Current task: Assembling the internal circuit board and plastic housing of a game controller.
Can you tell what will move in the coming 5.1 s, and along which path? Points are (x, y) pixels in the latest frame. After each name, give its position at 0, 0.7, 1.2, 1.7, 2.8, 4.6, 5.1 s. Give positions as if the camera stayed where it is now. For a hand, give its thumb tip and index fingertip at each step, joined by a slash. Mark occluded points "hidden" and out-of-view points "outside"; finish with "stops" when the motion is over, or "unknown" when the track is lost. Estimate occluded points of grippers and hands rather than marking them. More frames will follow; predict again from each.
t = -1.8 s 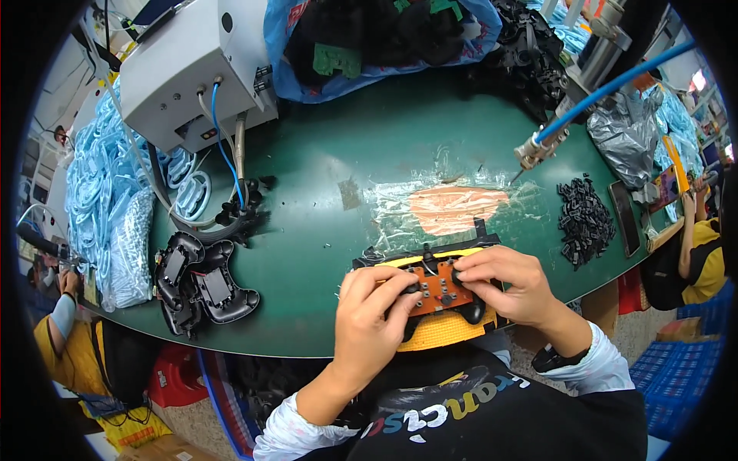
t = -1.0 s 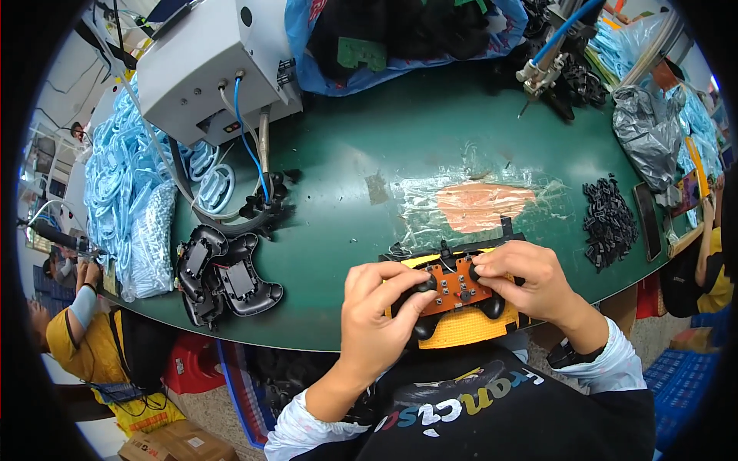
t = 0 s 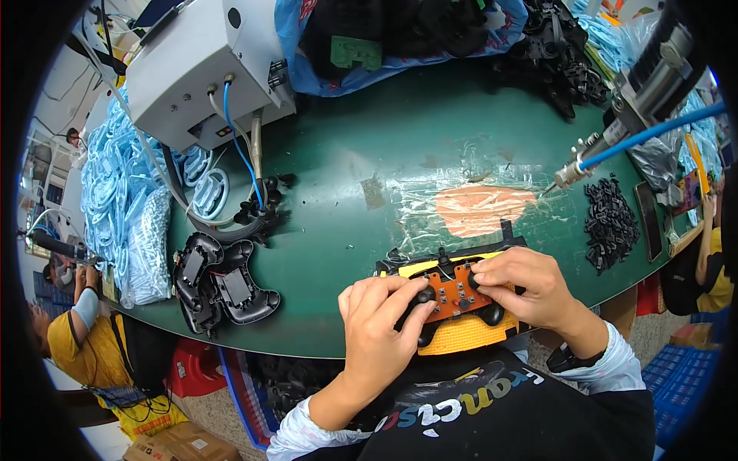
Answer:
black controller shell with orange circuit board: (452, 294) (453, 288) (450, 289) (457, 296) (455, 308) (460, 323) (474, 338)
black controller front cover: hidden hidden hidden hidden (455, 294) (467, 319) (474, 334)
left hand: (426, 306)/(422, 286) (449, 311)/(447, 287) (433, 316)/(435, 292) (369, 308)/(354, 281) (436, 325)/(405, 268) (458, 350)/(439, 300) (463, 346)/(456, 319)
right hand: (481, 290)/(482, 280) (482, 292)/(482, 282) (506, 254)/(508, 233) (624, 135)/(625, 137) (468, 319)/(470, 266) (476, 342)/(473, 297) (471, 364)/(477, 305)

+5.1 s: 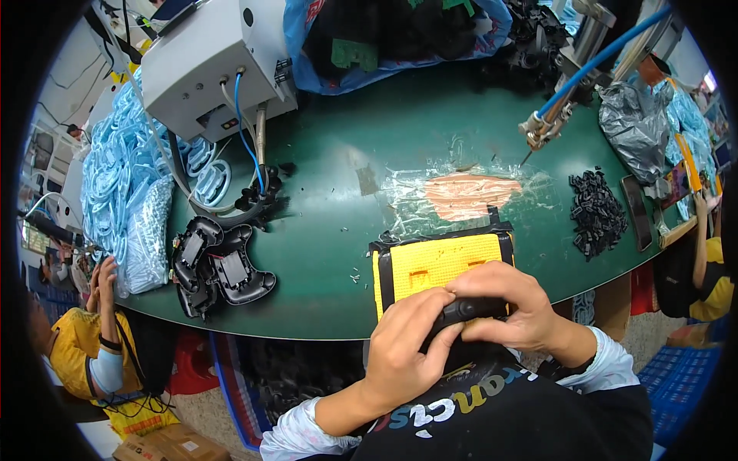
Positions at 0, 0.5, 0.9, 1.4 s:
black controller shell with orange circuit board: (464, 311) (440, 302) (444, 300) (452, 285)
black controller front cover: (464, 309) (438, 311) (446, 310) hidden
left hand: (454, 323)/(446, 293) (428, 329)/(412, 278) (421, 326)/(413, 298) (433, 345)/(438, 323)
right hand: (462, 340)/(465, 277) (471, 313)/(450, 275) (471, 312)/(468, 285) (498, 320)/(499, 294)

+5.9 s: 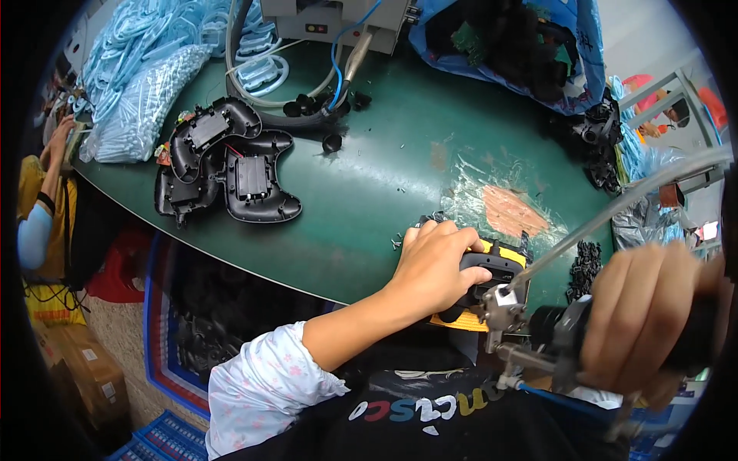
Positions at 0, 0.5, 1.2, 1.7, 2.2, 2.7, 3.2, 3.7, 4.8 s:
black controller shell with orange circuit board: (482, 277) (504, 295) (499, 299) hidden hidden hidden hidden hidden hidden
hanging pneumatic screwdriver: (582, 337) (670, 169) (626, 127) stops
black controller back shell: hidden hidden hidden hidden (593, 97) (644, 237) (493, 280) (495, 318) hidden
orange and green circuit board: hidden hidden hidden hidden (549, 96) (615, 290) (524, 326) (497, 293) hidden
left hand: (480, 277)/(473, 251) (473, 316)/(485, 274) (483, 307)/(490, 276) (309, 373)/(348, 252) (354, 318)/(361, 256) (489, 321)/(512, 269) (519, 325)/(527, 313) (496, 268)/(491, 270) (479, 280)/(461, 287)

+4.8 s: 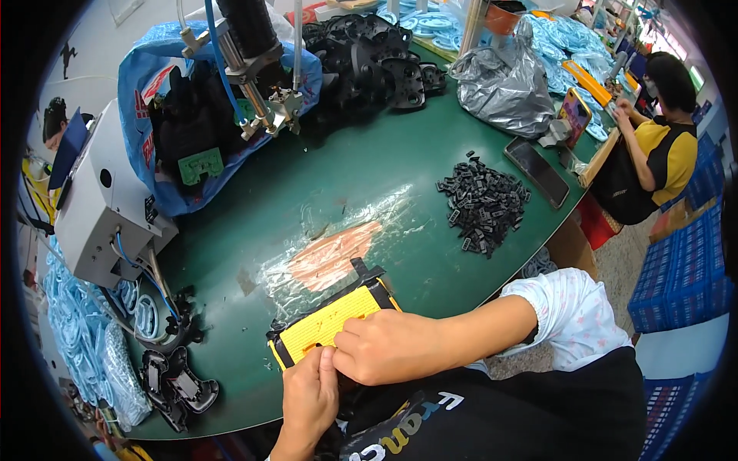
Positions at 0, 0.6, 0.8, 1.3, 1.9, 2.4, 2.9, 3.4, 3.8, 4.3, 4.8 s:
black controller back shell: hidden (375, 366) (372, 368) (373, 366) (370, 376) (363, 379) (362, 372) (360, 370) (345, 378) (334, 374) (349, 349)
orange and green circuit board: hidden (339, 360) (334, 357) (332, 362) (335, 356) (338, 351) (341, 344) (339, 343) (333, 347) (309, 338) (316, 306)
small black plastic clip: hidden (469, 244) (472, 245) (455, 266) (370, 357) (371, 352) (365, 346) (366, 343) (354, 348) hidden hidden
left hand: (331, 349)/(332, 358) (303, 353)/(316, 352) (315, 358)/(312, 340) (309, 361)/(311, 348) (338, 362)/(331, 339) (344, 359)/(334, 334) (353, 357)/(331, 331) (353, 356)/(331, 328) (339, 350)/(339, 322) (333, 350)/(316, 314) (380, 388)/(332, 357)
right hand: (356, 361)/(350, 349) (471, 221)/(469, 213) (485, 249)/(486, 241) (464, 265)/(459, 265) (376, 361)/(369, 338) (380, 353)/(374, 344) (380, 350)/(378, 345) (377, 348)/(376, 342) (375, 369)/(320, 306) (344, 320)/(311, 297) (344, 285)/(335, 257)

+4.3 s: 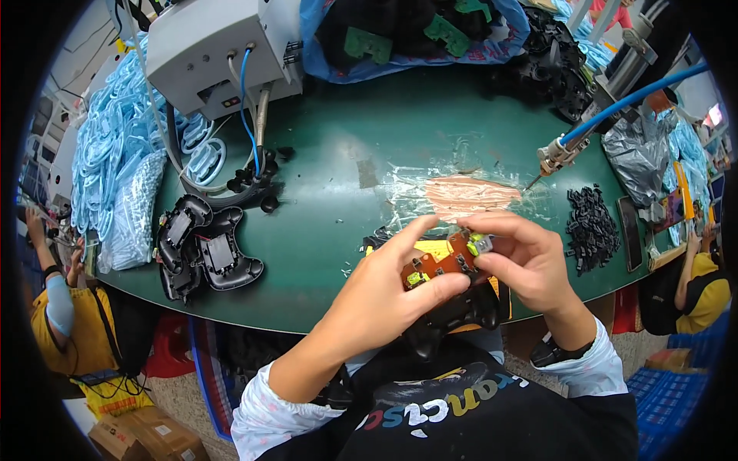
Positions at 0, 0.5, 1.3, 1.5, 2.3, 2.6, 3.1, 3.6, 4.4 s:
black controller back shell: (455, 309) (455, 292) (448, 286) stops
orange and green circuit board: (447, 260) (458, 233) (446, 276) (445, 276) (450, 279) (447, 278) (446, 278) (447, 278) (452, 279)
left hand: (458, 285)/(442, 241) (447, 344)/(428, 292) (414, 309)/(404, 293) (406, 306)/(406, 295) (404, 315)/(426, 299) (380, 301)/(390, 288) (413, 322)/(412, 314) (388, 302)/(401, 291) (325, 204)/(322, 190)
right hand: (481, 260)/(467, 221) (489, 228)/(491, 198) (475, 280)/(484, 257) (475, 278)/(480, 256) (473, 284)/(465, 275) (472, 286)/(461, 278) (475, 286)/(463, 279) (474, 286)/(462, 279) (526, 225)/(527, 200)

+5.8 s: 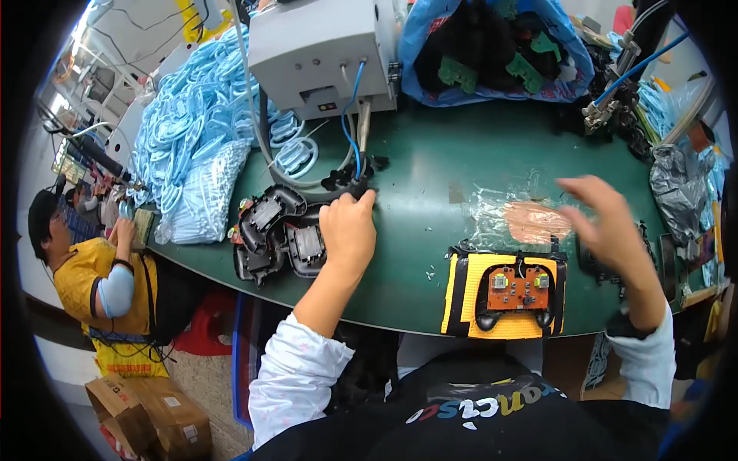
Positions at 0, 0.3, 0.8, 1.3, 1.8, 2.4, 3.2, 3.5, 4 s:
black controller back shell: (517, 297) (517, 297) (517, 297) (537, 293) (519, 292) stops
orange and green circuit board: (518, 290) (518, 290) (518, 290) (541, 289) (520, 286) stops
black thumbstick cap: hidden (379, 228) (407, 267) (489, 286) (459, 287) (498, 282) stops
black thumbstick cap: hidden hidden (558, 232) (573, 297) (565, 280) (542, 284) (539, 285) stops
left hand: (365, 207)/(371, 197) (367, 229)/(384, 213) (412, 272)/(417, 256) (493, 293)/(495, 279) (464, 300)/(465, 276) (495, 293)/(501, 271) (496, 293)/(505, 271) (493, 294)/(503, 271) (495, 296)/(493, 277)
right hand: (569, 213)/(570, 188) (416, 176)/(397, 166) (556, 241)/(546, 221) (573, 302)/(570, 286) (562, 291)/(570, 276) (546, 298)/(552, 284) (543, 298)/(543, 286) stops

